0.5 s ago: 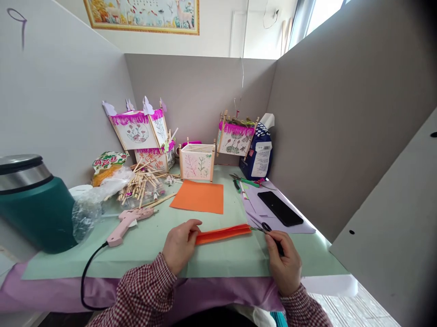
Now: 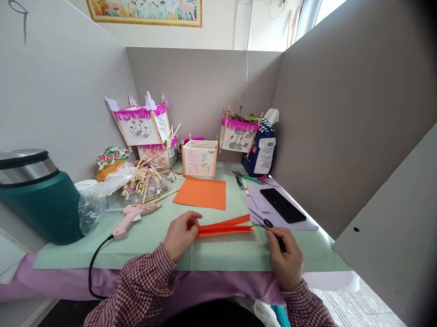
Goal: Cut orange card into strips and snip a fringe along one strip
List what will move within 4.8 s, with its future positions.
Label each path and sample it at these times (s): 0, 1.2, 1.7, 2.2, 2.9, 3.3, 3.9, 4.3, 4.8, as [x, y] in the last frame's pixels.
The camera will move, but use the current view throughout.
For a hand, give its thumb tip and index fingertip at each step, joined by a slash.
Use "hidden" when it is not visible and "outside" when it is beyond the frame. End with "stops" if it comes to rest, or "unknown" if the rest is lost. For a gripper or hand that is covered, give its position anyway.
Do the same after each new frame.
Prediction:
black-handled scissors: [270, 229] [268, 231] [268, 230] [268, 231] [267, 231] [267, 231] [266, 230] [273, 232] [279, 240]
orange card strip: hidden hidden hidden [231, 238] [214, 197] [200, 207] stops
folded orange card strip: [223, 227] [224, 238] [225, 241] [229, 242] [217, 238] [220, 238] [220, 231] stops
left hand: [194, 227]/[202, 218] [204, 233]/[202, 233] [215, 241]/[209, 233] [211, 240]/[209, 233] [202, 201]/[201, 201] [209, 235]/[208, 232] [223, 229]/[218, 224] [218, 236]/[219, 230] [214, 237]/[216, 239]
right hand: [271, 235]/[269, 232] [268, 236]/[267, 233] [268, 236]/[266, 233] [267, 236]/[266, 234] [268, 237]/[266, 234] [267, 237]/[265, 234] [268, 237]/[266, 234] [273, 238]/[272, 234] [279, 248]/[277, 244]

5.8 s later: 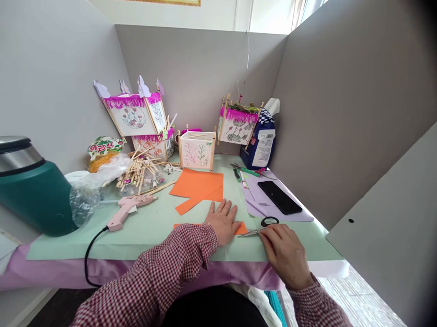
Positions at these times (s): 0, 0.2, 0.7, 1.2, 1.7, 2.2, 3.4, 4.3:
black-handled scissors: [263, 229] [264, 232] [264, 234] [260, 235] [258, 238] [252, 236] [237, 225] [235, 226]
folded orange card strip: [212, 229] [212, 229] [211, 230] [211, 229] [211, 229] [211, 229] [220, 221] [221, 222]
right hand: [262, 236]/[260, 235] [264, 237]/[262, 236] [265, 240]/[264, 241] [260, 241]/[258, 243] [258, 244]/[255, 249] [252, 244]/[249, 248] [239, 230]/[237, 234] [237, 232]/[236, 237]

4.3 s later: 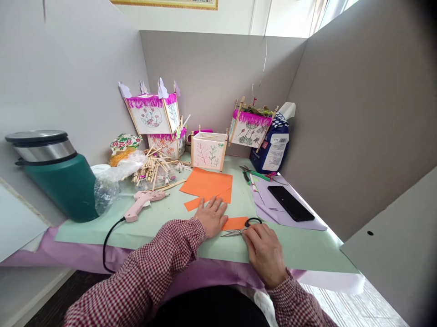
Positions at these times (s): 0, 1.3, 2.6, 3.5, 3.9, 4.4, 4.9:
black-handled scissors: [246, 228] [242, 225] [240, 219] [237, 226] [236, 227] [228, 230] [220, 234]
left hand: [228, 216]/[228, 205] [226, 224]/[234, 215] unknown
right hand: [248, 234]/[246, 239] [246, 230]/[243, 232] [244, 225]/[241, 226] [242, 231]/[239, 233] [241, 232]/[238, 234] [235, 235]/[231, 238] [229, 241]/[223, 244]

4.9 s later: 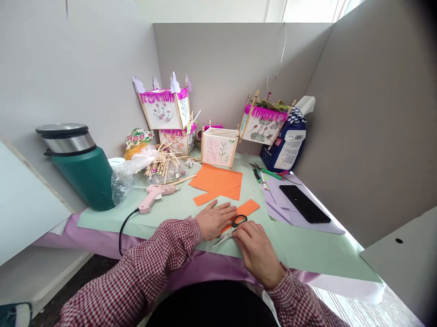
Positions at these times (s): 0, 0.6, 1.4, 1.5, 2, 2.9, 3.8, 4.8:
black-handled scissors: [233, 230] [271, 211] [284, 210] stops
large orange card sheet: [216, 181] [216, 181] [216, 181] [216, 181] [216, 181] [219, 182] [220, 184] [220, 204]
orange card strip: [213, 193] [213, 193] [224, 191] [224, 191] [221, 190] [216, 192] hidden hidden
folded orange card strip: [240, 213] [239, 215] [229, 222] [228, 221] [232, 209] [258, 186] stops
left hand: [230, 222]/[239, 213] [232, 222]/[238, 216] [215, 198]/[214, 192] [214, 198]/[214, 194] [206, 194]/[210, 192] [200, 182]/[200, 179] [200, 177]/[200, 176] [206, 225]/[211, 224]
right hand: [239, 237]/[233, 240] [272, 217]/[269, 215] [243, 212]/[236, 203] [240, 211]/[235, 204] [240, 212]/[239, 210] [233, 200]/[233, 201] [236, 200]/[236, 202] [257, 221]/[252, 215]

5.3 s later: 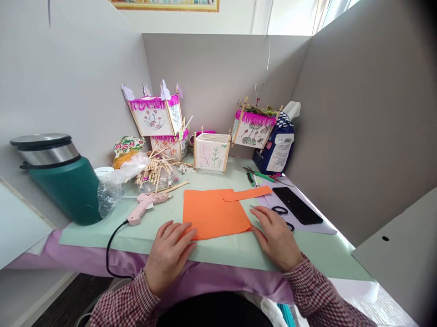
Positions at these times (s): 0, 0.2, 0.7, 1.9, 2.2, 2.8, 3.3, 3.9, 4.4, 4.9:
left hand: [191, 242]/[199, 231] [183, 243]/[189, 230] [180, 242]/[183, 229] [204, 236]/[201, 231] [210, 238]/[204, 229] [194, 236]/[204, 233] [196, 226]/[196, 231] [195, 223]/[193, 219] [229, 247]/[224, 226] [228, 251]/[220, 226]
right hand: [256, 226]/[251, 211] [255, 229]/[245, 223] [255, 225]/[249, 224] [245, 226]/[240, 226] [246, 221]/[243, 223] [237, 230]/[232, 229] [234, 224]/[236, 228] [232, 220]/[232, 216] [232, 220]/[231, 217] [220, 250]/[221, 222]

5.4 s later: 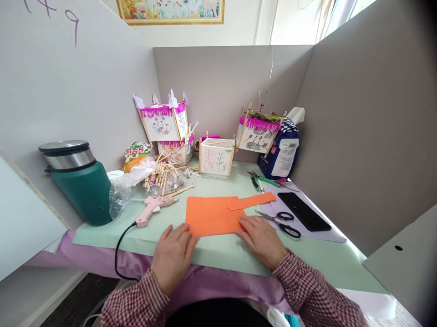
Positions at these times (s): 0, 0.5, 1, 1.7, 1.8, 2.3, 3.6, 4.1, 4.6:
large orange card sheet: [215, 215] [216, 216] [218, 222] [220, 225] [219, 225] [214, 225] [220, 218] stops
orange card strip: hidden hidden hidden hidden hidden [227, 219] [245, 209] stops
left hand: [197, 239]/[194, 231] [187, 231]/[192, 231] [186, 244]/[193, 246] [194, 245]/[199, 243] [194, 246]/[199, 243] [195, 246]/[199, 242] [189, 226]/[194, 217] [205, 236]/[209, 228] [208, 228]/[207, 233]
right hand: [237, 232]/[236, 221] [232, 218]/[234, 220] [234, 236]/[233, 226] [234, 237]/[235, 228] [234, 237]/[234, 229] [230, 232]/[221, 228] [251, 227]/[254, 231] [239, 236]/[243, 231] [228, 231]/[234, 238]

